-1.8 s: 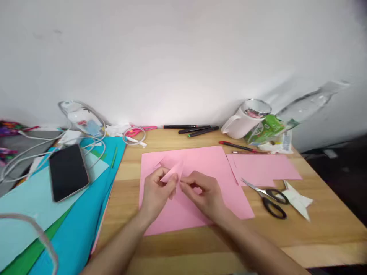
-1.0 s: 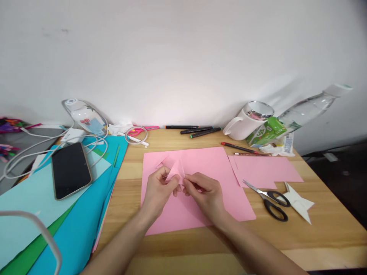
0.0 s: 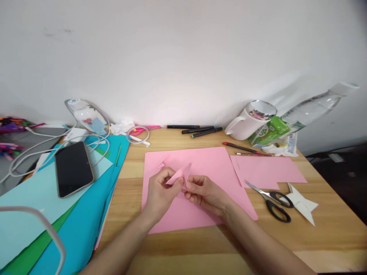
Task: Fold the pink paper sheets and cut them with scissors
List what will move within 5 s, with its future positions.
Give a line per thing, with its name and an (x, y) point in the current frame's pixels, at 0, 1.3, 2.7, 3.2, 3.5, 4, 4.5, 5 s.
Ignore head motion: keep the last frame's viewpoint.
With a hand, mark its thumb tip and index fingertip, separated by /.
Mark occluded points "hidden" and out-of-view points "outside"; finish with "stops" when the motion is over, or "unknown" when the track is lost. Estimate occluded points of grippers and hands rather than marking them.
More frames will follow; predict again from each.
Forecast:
folded pink paper piece: (181, 175) (183, 180) (192, 190) (182, 172) (182, 173) (190, 175) (192, 176) (192, 183)
left hand: (182, 178)/(179, 186) (189, 182)/(180, 187) (200, 192)/(196, 195) (185, 173)/(183, 179) (185, 173)/(182, 180) (194, 177)/(192, 186) (190, 178)/(192, 186) (194, 185)/(192, 188)
right hand: (186, 186)/(187, 189) (187, 186)/(191, 187) (200, 191)/(198, 192) (189, 182)/(189, 183) (188, 181)/(191, 187) (191, 177)/(194, 181) (193, 176)/(195, 179) (191, 182)/(193, 182)

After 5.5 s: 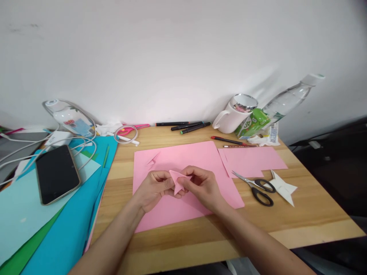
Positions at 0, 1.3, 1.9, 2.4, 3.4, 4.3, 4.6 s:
folded pink paper piece: (178, 181) (183, 172) (183, 172) (183, 172) (178, 177) (181, 172) (180, 172)
left hand: (180, 182)/(180, 185) (181, 180)/(179, 190) (186, 182)/(182, 190) (184, 178)/(182, 188) (182, 175)/(179, 188) (183, 176)/(179, 175) (183, 179)/(177, 174)
right hand: (178, 180)/(180, 182) (185, 170)/(185, 174) (184, 171)/(185, 175) (185, 170)/(186, 174) (179, 173)/(181, 179) (180, 175)/(180, 170) (184, 171)/(182, 172)

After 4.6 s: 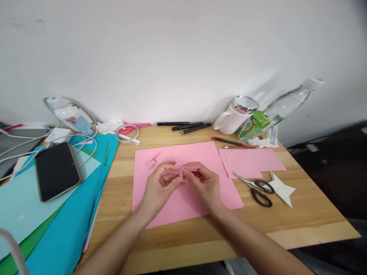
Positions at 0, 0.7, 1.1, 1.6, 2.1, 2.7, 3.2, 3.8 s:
left hand: (185, 178)/(178, 173) (179, 176)/(181, 172) (180, 179)/(184, 174) (181, 179)/(184, 173) (183, 175)/(184, 176) (178, 174)/(177, 181) (185, 181)/(181, 173) (180, 179)/(181, 176)
right hand: (185, 170)/(184, 171) (182, 174)/(182, 167) (183, 176)/(182, 168) (183, 176)/(182, 175) (187, 168)/(186, 170) (179, 184)/(180, 173) (184, 172)/(184, 173) (183, 173)/(184, 177)

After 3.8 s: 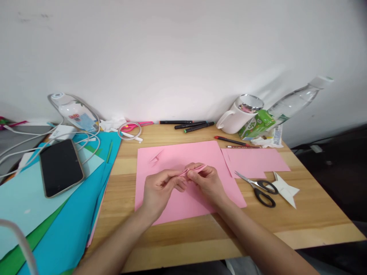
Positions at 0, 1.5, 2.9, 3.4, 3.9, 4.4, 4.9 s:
folded pink paper piece: (190, 171) (187, 178) (190, 173) (188, 171) (184, 171) stops
right hand: (187, 171)/(187, 175) (187, 175)/(182, 176) (183, 176)/(185, 175) (184, 173)/(188, 173) (190, 168)/(192, 169) (188, 171)/(190, 167) (187, 170)/(188, 168)

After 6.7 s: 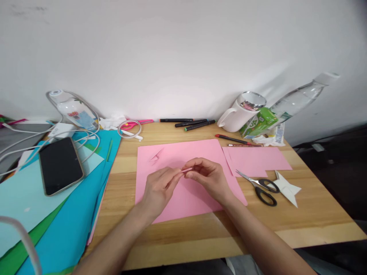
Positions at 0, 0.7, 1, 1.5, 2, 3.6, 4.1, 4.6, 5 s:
folded pink paper piece: (185, 171) (184, 172) (184, 173) (183, 173) (185, 168) (176, 162) (178, 163) (185, 156) (186, 156)
left hand: (182, 175)/(185, 174) (182, 176)/(186, 174) (183, 176)/(187, 175) (189, 175)/(184, 167) (183, 170)/(185, 161) unknown
right hand: (186, 174)/(186, 168) (186, 175)/(185, 172) (188, 173)/(191, 176) (183, 174)/(187, 176) (189, 170)/(181, 166) (183, 172)/(183, 166) (187, 165)/(185, 169) (192, 162)/(192, 161) (191, 162)/(189, 158)

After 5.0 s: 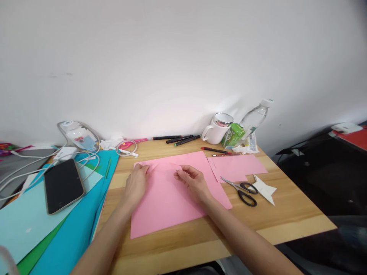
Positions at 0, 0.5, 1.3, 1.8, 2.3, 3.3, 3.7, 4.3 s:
folded pink paper piece: (175, 167) (174, 167) (163, 169) (164, 171) (162, 173) (162, 174) stops
folded pink paper piece: (151, 168) (154, 173) (154, 173) (154, 173) (154, 173) (156, 174) (156, 175) (159, 173)
left hand: (150, 174)/(152, 174) (161, 173)/(157, 176) (157, 173)/(158, 178) (156, 172)/(159, 175) (157, 174)/(159, 179) (157, 174)/(161, 183) (159, 175)/(162, 185) (154, 171)/(160, 185)
right hand: (179, 172)/(178, 170) (173, 176)/(178, 170) (166, 173)/(165, 172) (167, 172)/(165, 179) (166, 176)/(163, 175) (165, 179)/(161, 178) (164, 180)/(164, 177) (162, 179)/(166, 180)

